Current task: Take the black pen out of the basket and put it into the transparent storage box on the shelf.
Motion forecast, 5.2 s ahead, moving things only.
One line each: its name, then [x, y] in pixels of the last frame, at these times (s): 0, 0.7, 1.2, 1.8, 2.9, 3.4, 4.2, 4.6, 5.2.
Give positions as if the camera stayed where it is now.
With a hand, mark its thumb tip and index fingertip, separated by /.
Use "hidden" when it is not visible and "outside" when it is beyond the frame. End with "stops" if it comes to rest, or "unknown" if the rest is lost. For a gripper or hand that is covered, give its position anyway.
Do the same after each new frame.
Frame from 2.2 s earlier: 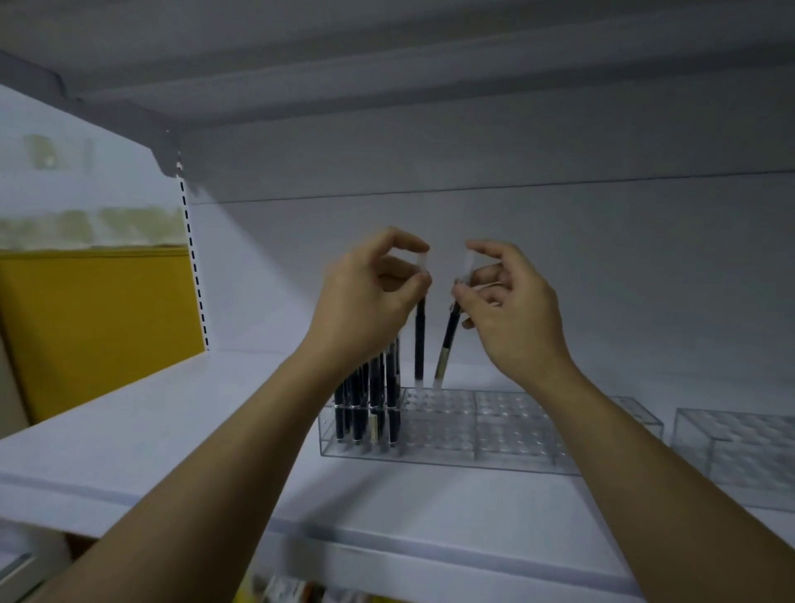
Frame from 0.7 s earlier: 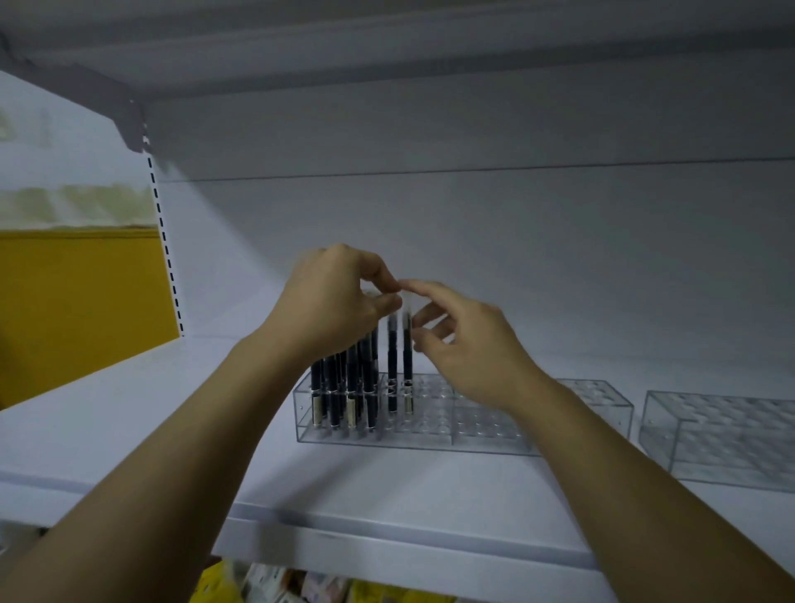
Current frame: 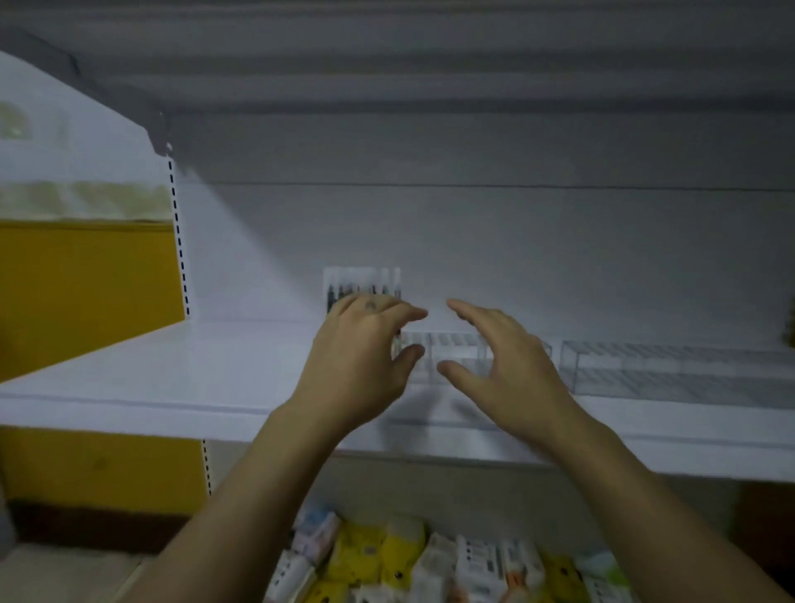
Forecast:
left hand: [425, 344]/[427, 304] outside/[486, 576] outside outside outside outside outside outside outside
right hand: [439, 358]/[445, 294] outside/[508, 579] outside outside outside outside outside outside outside

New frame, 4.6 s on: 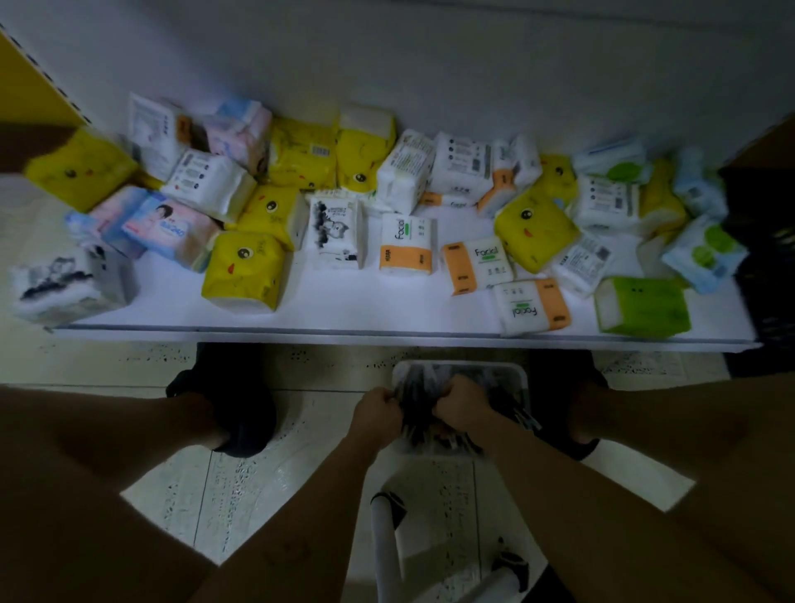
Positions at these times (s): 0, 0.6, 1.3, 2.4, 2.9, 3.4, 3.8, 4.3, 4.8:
black pen with clear cap: [390, 399] [421, 327] hidden hidden hidden hidden hidden hidden hidden
left hand: [391, 403]/[400, 408] [420, 332]/[429, 337] unknown
right hand: [439, 408]/[438, 407] [483, 321]/[468, 315] unknown

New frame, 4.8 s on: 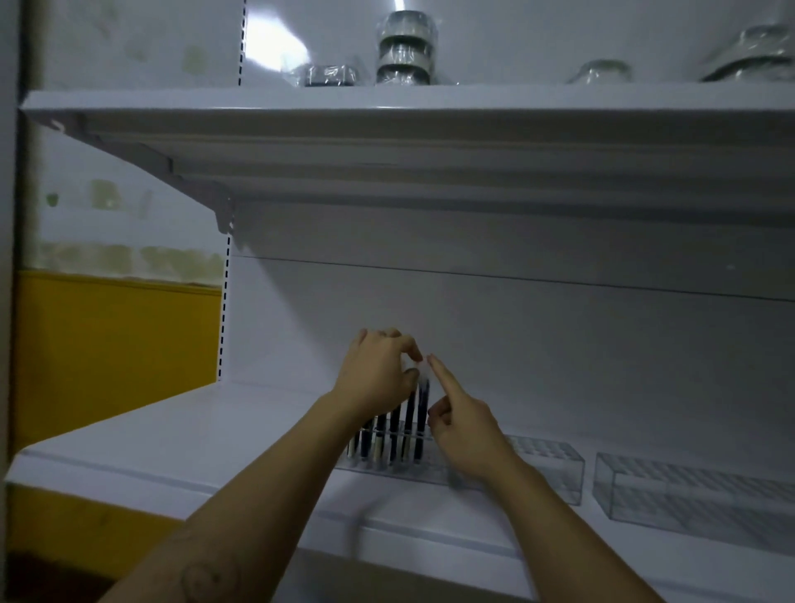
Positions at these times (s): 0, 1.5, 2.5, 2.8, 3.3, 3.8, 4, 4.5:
left hand: [419, 364]/[421, 352] outside outside outside outside outside outside outside
right hand: [432, 416]/[430, 349] outside outside outside outside outside outside outside

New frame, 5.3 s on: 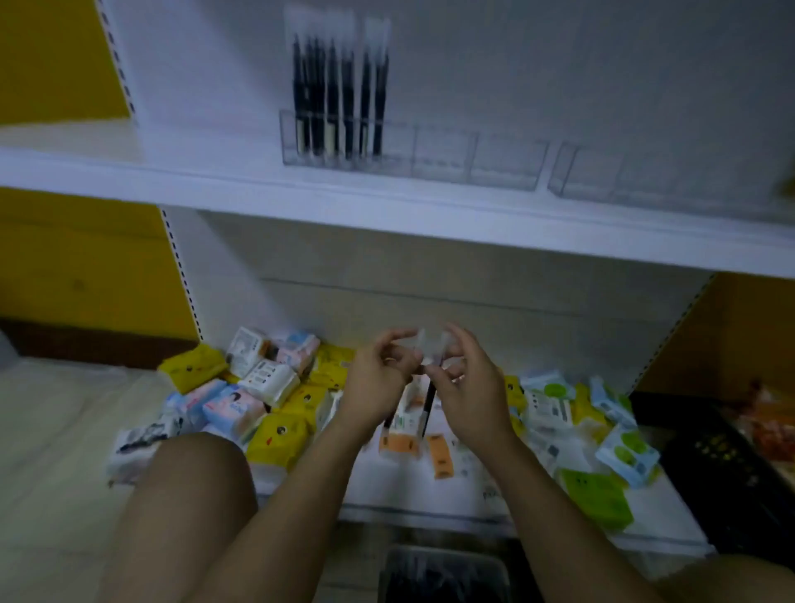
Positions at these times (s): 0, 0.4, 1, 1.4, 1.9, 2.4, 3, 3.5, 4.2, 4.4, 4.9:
black pen with clear cap: [404, 383] [390, 247] [354, 16] [360, 30] [363, 86] stops
black pen with clear cap: [431, 387] [433, 259] [393, 32] [392, 42] [379, 88] stops
left hand: [419, 350]/[419, 335] [410, 204]/[413, 164] outside outside outside [356, 33]/outside [434, 202]/[433, 183] [461, 409]/[458, 393] [419, 570]/[416, 566] [416, 600]/[411, 596] outside
right hand: [428, 364]/[439, 322] [430, 227]/[432, 175] outside outside [383, 61]/outside [382, 83]/outside [469, 216]/[476, 179] [475, 411]/[480, 377] [456, 567]/[460, 573] [457, 587]/[460, 584] outside

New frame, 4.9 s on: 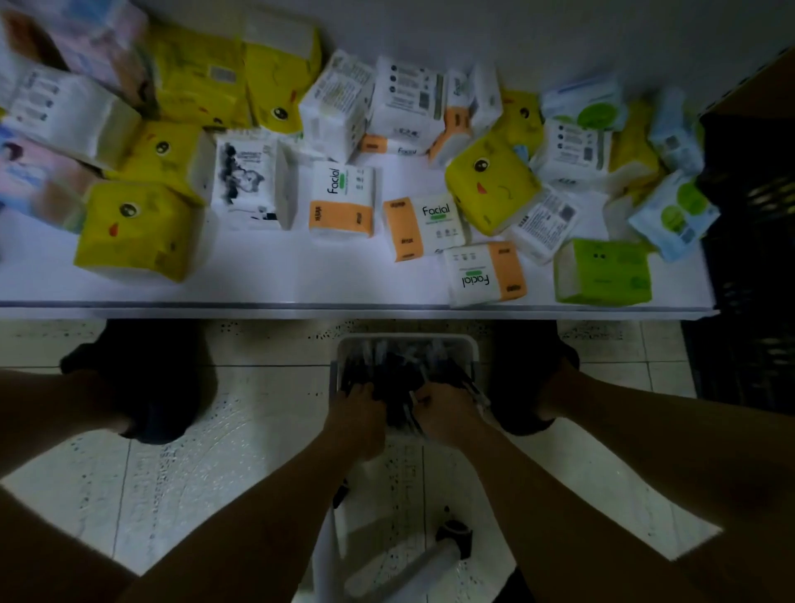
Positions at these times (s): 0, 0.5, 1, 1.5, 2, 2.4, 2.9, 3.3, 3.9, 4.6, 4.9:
black pen with clear cap: hidden hidden [344, 419] [333, 394] [356, 373] [370, 341] hidden hidden hidden hidden hidden
black pen with clear cap: hidden hidden hidden hidden [422, 421] [461, 346] hidden hidden hidden hidden hidden
left hand: [376, 422]/[381, 395] [375, 395]/[371, 396] [347, 406]/[354, 398] [339, 410]/[346, 388] [353, 385]/[370, 389] [375, 327]/[397, 327] unknown
right hand: [420, 403]/[423, 420] [400, 420]/[398, 401] [394, 423]/[399, 402] [398, 397]/[405, 404] [423, 418]/[418, 416] [461, 326]/[429, 329] unknown

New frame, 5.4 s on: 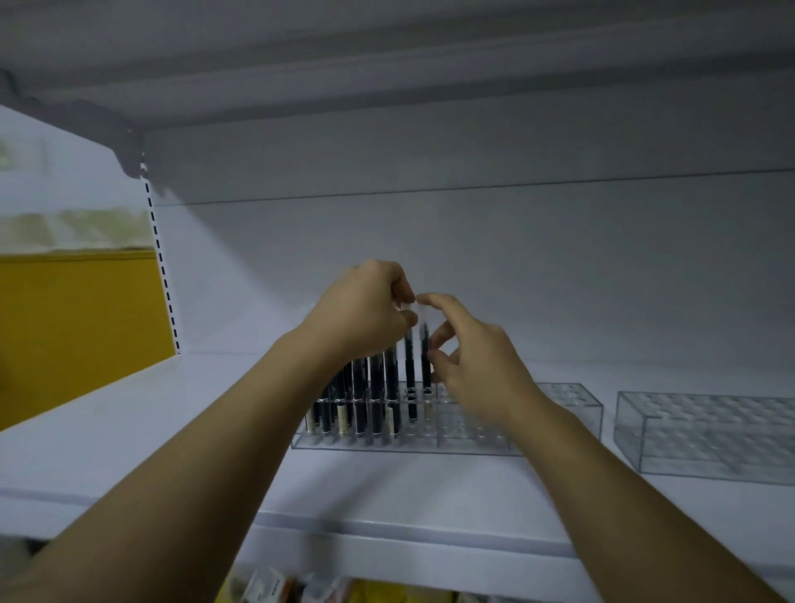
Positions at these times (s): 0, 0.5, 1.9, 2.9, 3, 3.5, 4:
left hand: [416, 310]/[414, 299] [421, 390]/[423, 330] outside outside outside outside outside
right hand: [428, 348]/[414, 290] [448, 406]/[452, 326] outside outside outside outside outside

